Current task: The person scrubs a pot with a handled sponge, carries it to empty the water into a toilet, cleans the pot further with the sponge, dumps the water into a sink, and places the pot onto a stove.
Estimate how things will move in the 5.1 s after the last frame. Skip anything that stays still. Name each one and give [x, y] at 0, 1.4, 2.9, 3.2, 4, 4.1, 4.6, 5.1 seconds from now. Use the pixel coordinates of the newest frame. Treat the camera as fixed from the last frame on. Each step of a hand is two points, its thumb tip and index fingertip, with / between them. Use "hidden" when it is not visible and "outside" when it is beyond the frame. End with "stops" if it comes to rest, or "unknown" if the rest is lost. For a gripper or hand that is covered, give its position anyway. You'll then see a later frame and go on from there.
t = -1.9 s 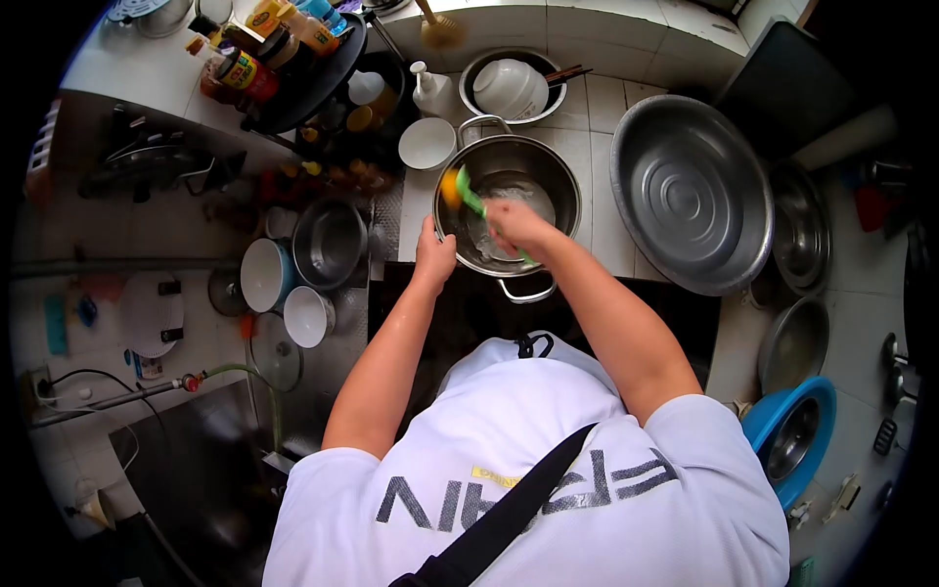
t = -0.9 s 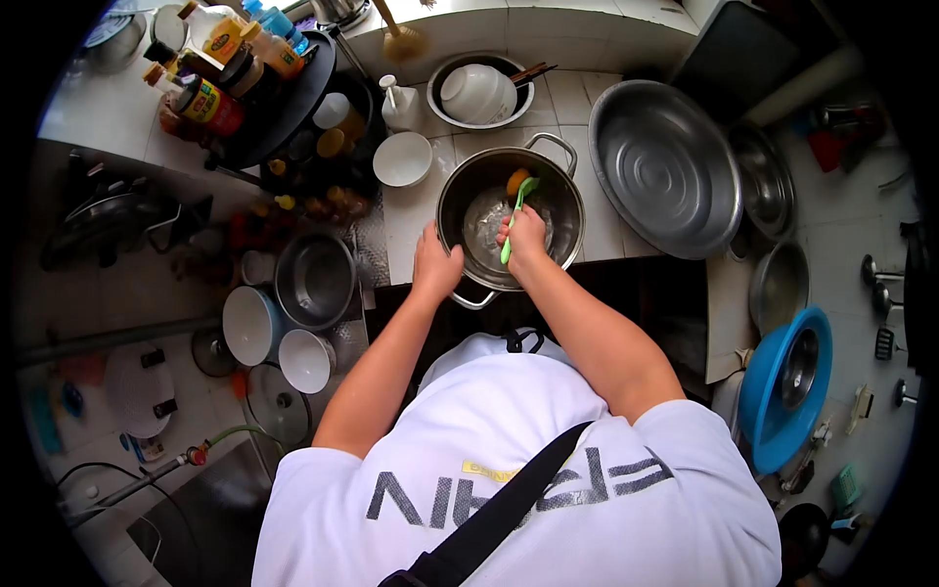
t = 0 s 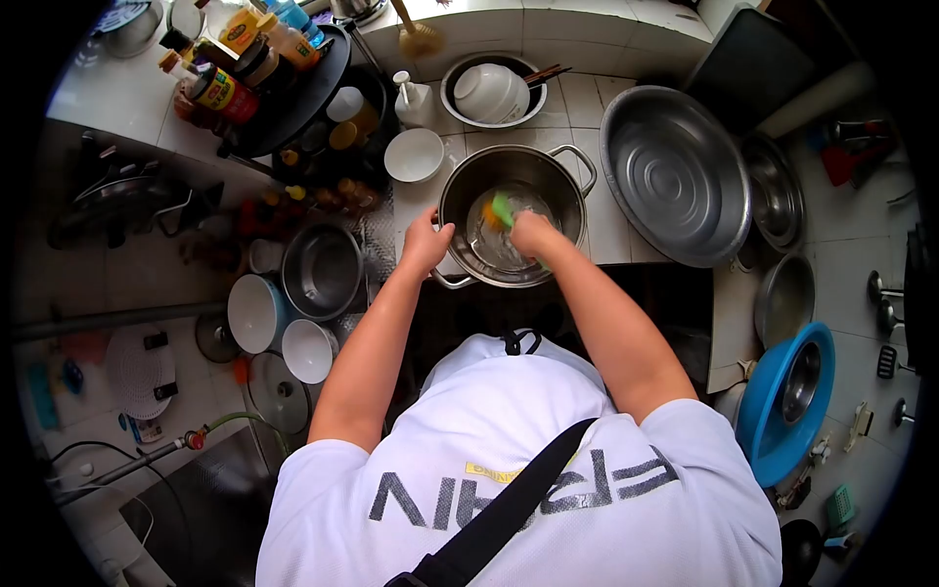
green-handled orange scrub sponge: [506, 219] [478, 197] [487, 197] [500, 211] [510, 201] [493, 200] [507, 225] [511, 216]
left hand: [452, 226]/[444, 210] [455, 241]/[410, 225] [439, 247]/[423, 209] [441, 223]/[436, 185] [443, 245]/[426, 207] [443, 245]/[426, 206] [454, 239]/[429, 214] [449, 249]/[435, 217]
right hand: [517, 234]/[518, 232] [490, 198]/[481, 205] [485, 199]/[481, 185] [500, 212]/[493, 205] [509, 192]/[511, 182] [496, 194]/[493, 186] [507, 219]/[507, 210] [511, 207]/[503, 209]

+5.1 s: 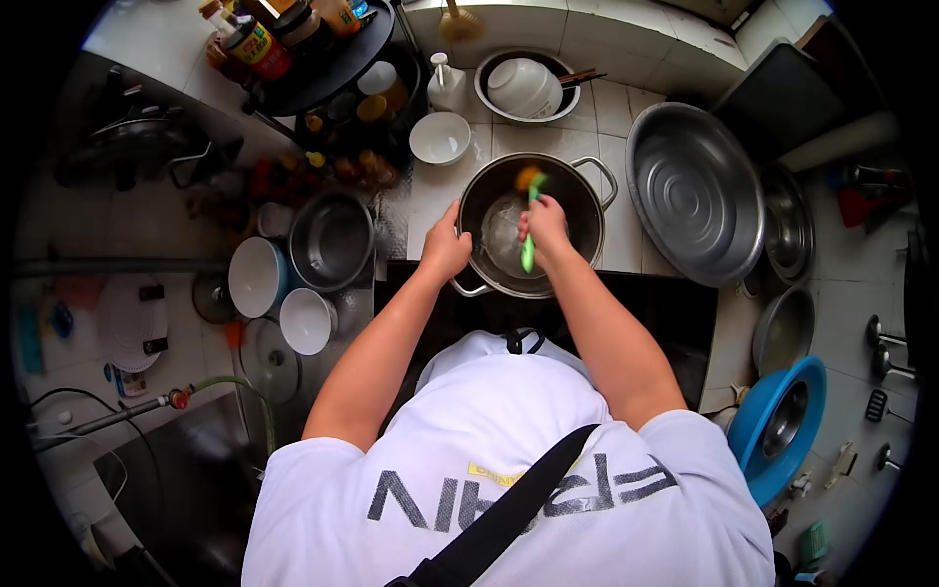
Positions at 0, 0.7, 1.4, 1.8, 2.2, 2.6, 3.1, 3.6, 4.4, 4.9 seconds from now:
steel two-handled pot: [531, 225] [531, 217] [523, 203] stops
green-handled orange scrub sponge: [531, 210] [543, 221] [507, 240] [524, 193] [560, 242] [561, 196] [548, 190] [555, 202] [556, 211] [502, 205]
left hand: [465, 233]/[455, 200] [470, 232]/[437, 196] [460, 233]/[437, 193] [458, 231]/[435, 192] [457, 224]/[436, 192] [457, 221]/[441, 192] [456, 219]/[442, 193] stops
right hand: [533, 201]/[525, 201] [543, 210]/[544, 203] [512, 248]/[515, 249] [512, 200]/[507, 197] [559, 239]/[567, 240] [553, 204]/[556, 207] [551, 204]/[546, 202] [553, 216]/[555, 217] [548, 219]/[551, 219] [519, 219]/[518, 218]

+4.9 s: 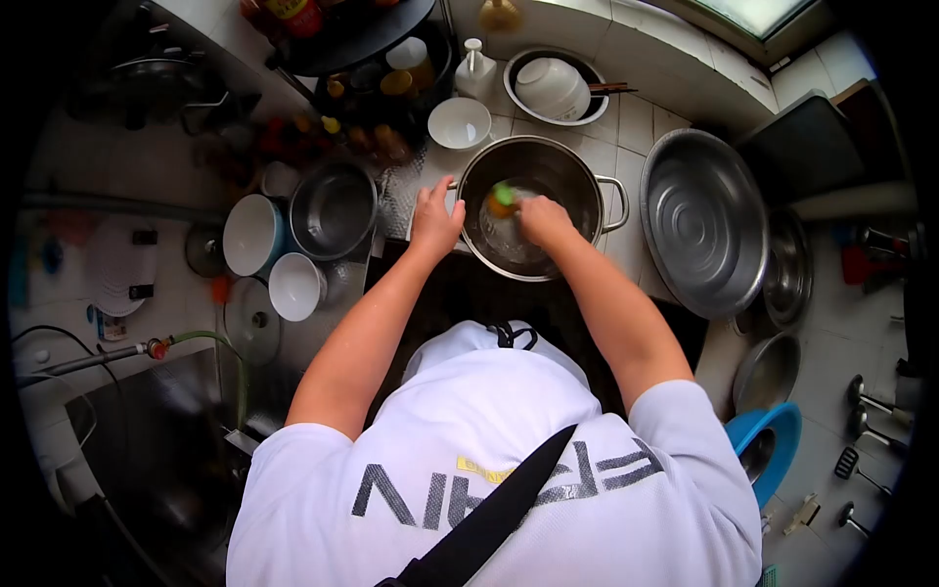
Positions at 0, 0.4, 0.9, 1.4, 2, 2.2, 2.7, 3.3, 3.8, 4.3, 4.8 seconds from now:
steel two-handled pot: [530, 207] [528, 208] [521, 204] [515, 201] [516, 203] [518, 202] [526, 207] [549, 241] [572, 349] [601, 483] [610, 586]
green-handled orange scrub sponge: [511, 201] [510, 188] [538, 60] outside outside outside outside stops
left hand: [460, 203]/[449, 178] [460, 199]/[448, 178] [456, 198]/[447, 181] [454, 195]/[446, 179] [454, 197]/[446, 180] [455, 197]/[446, 182] [458, 197]/[446, 182] [477, 224]/[449, 216] [524, 305]/[493, 273] [598, 447]/[595, 420] [626, 567]/[628, 553]
right hand: [525, 218]/[525, 217] [531, 216]/[520, 190] [549, 35]/[529, 35] outside outside outside [587, 152]/[597, 139] [637, 252]/[637, 248] [647, 397]/[648, 390] [621, 526]/[619, 521] outside

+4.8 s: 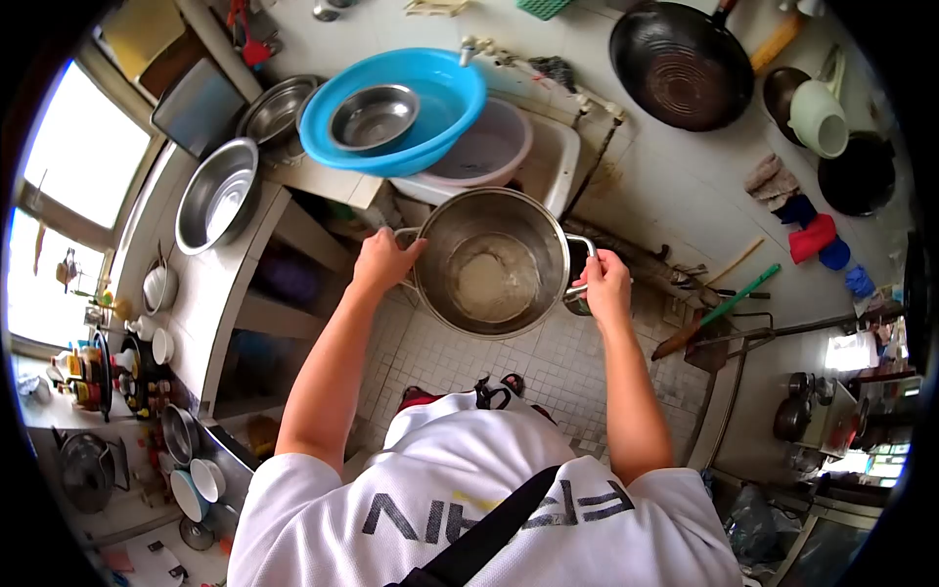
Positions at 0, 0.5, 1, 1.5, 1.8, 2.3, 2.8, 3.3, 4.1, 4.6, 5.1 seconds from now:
steel two-handled pot: [491, 261] [593, 224] [568, 165] [559, 149] [554, 130] [587, 97] [637, 224] [549, 232] [561, 114] [402, 200] [241, 381]
left hand: [424, 245]/[395, 249] [512, 219]/[505, 241] [515, 208]/[520, 226] [523, 218]/[521, 228] [531, 215]/[523, 223] [584, 191]/[584, 199] [560, 270]/[559, 277] [470, 284]/[478, 289] [564, 188]/[563, 202] [329, 282]/[338, 287] [249, 439]/[246, 434]
right hand: [592, 257]/[588, 257] [675, 185]/[674, 176] [615, 102]/[614, 109] [577, 80]/[578, 90] [541, 65]/[545, 75] [502, 30]/[518, 45] [705, 186]/[699, 194] [630, 150]/[623, 154] [460, 14]/[470, 23] [486, 69]/[480, 81] [265, 292]/[268, 290]

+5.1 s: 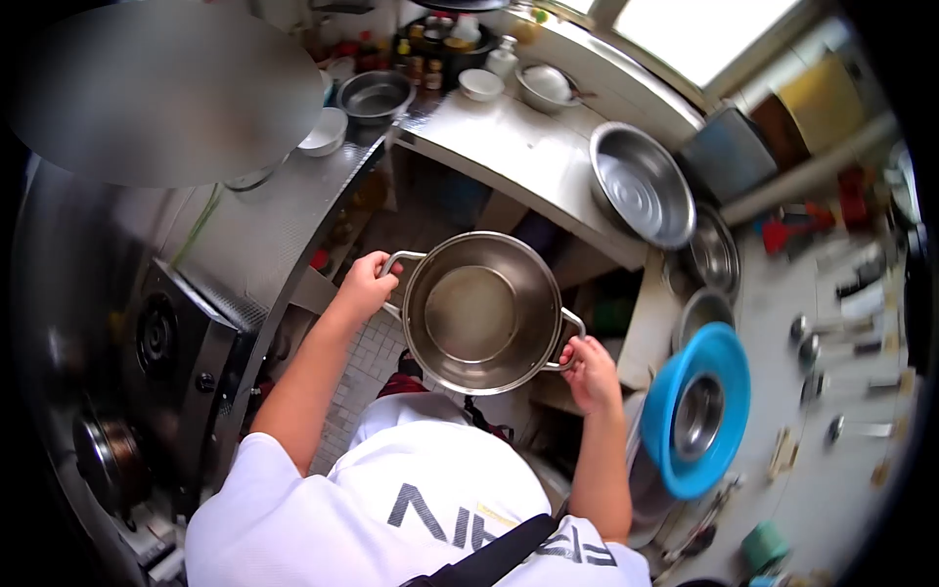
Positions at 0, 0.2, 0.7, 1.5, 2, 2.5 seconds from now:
steel two-handled pot: [481, 313] [423, 265] [199, 350] [95, 354] [100, 349] [102, 333]
left hand: [392, 280]/[397, 272] [339, 265]/[344, 258] [185, 425]/[173, 415] [101, 397]/[101, 395] [108, 393]/[108, 391] [91, 389]/[81, 385]
right hand: [575, 339]/[577, 341] [523, 275]/[525, 278] [273, 257]/[280, 261] [110, 263]/[114, 268] [116, 259]/[120, 263] [238, 200]/[249, 204]

